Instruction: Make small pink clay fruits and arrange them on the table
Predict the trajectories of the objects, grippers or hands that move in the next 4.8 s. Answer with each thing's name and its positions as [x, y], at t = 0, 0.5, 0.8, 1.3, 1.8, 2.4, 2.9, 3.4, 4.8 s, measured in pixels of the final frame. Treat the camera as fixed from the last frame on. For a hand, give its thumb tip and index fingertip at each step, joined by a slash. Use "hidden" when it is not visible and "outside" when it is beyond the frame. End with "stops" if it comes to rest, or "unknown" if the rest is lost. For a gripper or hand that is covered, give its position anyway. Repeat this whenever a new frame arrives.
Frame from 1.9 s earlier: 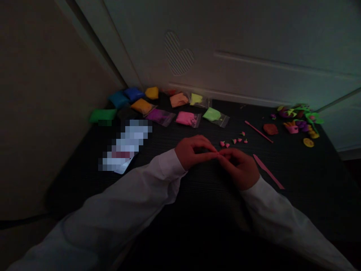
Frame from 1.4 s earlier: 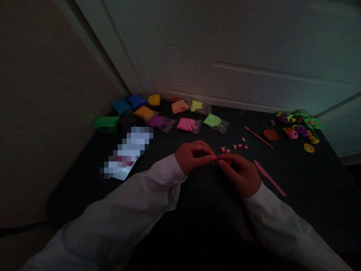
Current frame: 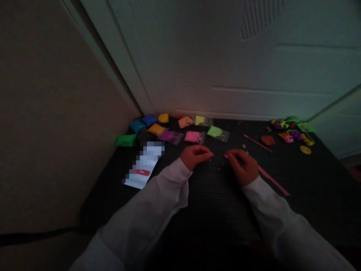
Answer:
right hand: [229, 155]/[226, 153] [222, 153]/[217, 153] [219, 157]/[216, 154] [219, 156]/[216, 155] [217, 158]/[215, 156] [218, 155]/[216, 155] [218, 155]/[216, 153] [218, 156]/[218, 155] [217, 157]/[215, 153]

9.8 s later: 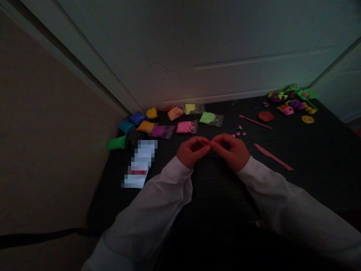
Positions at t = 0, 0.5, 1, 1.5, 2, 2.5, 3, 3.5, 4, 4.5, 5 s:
small pink clay lump: [210, 144] [210, 145] [210, 143] [209, 142] [209, 143] [209, 142] [209, 143] [207, 155] [206, 161] stops
tiny pink clay ball: hidden hidden hidden hidden hidden hidden hidden [216, 135] [216, 136] [214, 138] [206, 148]
left hand: [211, 148]/[209, 144] [211, 149]/[210, 147] [211, 147]/[209, 145] [209, 145]/[207, 143] [210, 146]/[208, 143] [209, 145]/[208, 142] [210, 145]/[209, 142] [208, 158]/[209, 156] [207, 164]/[207, 163] [203, 156]/[206, 156] [199, 149]/[202, 148]
right hand: [212, 145]/[211, 145] [211, 146]/[211, 145] [211, 144]/[210, 143] [212, 143]/[211, 143] [211, 145]/[211, 146] [212, 145]/[211, 144] [212, 145]/[211, 145] [218, 139]/[216, 137] [217, 138]/[215, 138] [217, 141]/[213, 138] [213, 155]/[206, 148]

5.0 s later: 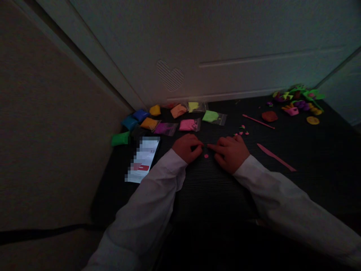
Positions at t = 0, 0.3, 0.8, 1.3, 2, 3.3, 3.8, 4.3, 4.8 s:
left hand: [201, 147]/[204, 146] [201, 146]/[204, 145] [202, 146]/[205, 146] [201, 144]/[204, 144] [203, 145]/[205, 144] [205, 145]/[208, 143] [212, 153]/[215, 143] [213, 154]/[214, 143] [214, 157]/[214, 143]
right hand: [215, 153]/[208, 146] [214, 155]/[207, 147] [213, 155]/[207, 148] [215, 152]/[209, 144] [216, 141]/[214, 137] [224, 141]/[219, 137] [234, 132]/[227, 128] stops

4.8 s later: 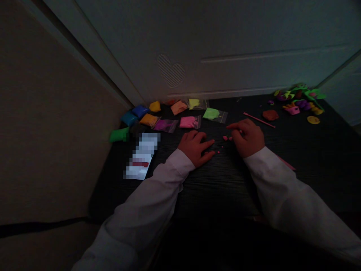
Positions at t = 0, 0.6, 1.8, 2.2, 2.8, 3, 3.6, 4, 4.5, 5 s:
left hand: [214, 154]/[214, 141] [211, 148]/[209, 138] [204, 135]/[212, 137] [204, 133]/[214, 139] [201, 131]/[211, 137] [204, 134]/[213, 138] [205, 135]/[214, 138] [205, 134]/[213, 134] [210, 143]/[210, 131] [210, 143]/[208, 131]
right hand: [234, 130]/[228, 129] [233, 130]/[227, 129] [215, 142]/[213, 134] [215, 140]/[214, 140] [217, 141]/[213, 131] [217, 140]/[215, 137] [218, 140]/[215, 139] [217, 143]/[214, 141] [215, 148]/[212, 145] [215, 145]/[212, 140]

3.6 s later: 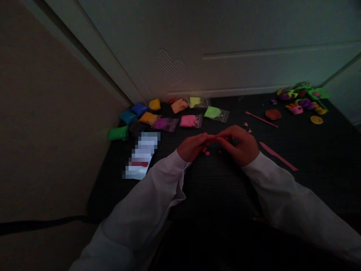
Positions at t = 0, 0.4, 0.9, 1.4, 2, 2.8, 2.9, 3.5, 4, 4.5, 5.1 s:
left hand: [207, 134]/[216, 138] [206, 134]/[215, 134] [212, 143]/[212, 131] stops
right hand: [220, 140]/[216, 139] [219, 142]/[216, 141] [216, 148]/[213, 145] [217, 145]/[214, 140] stops

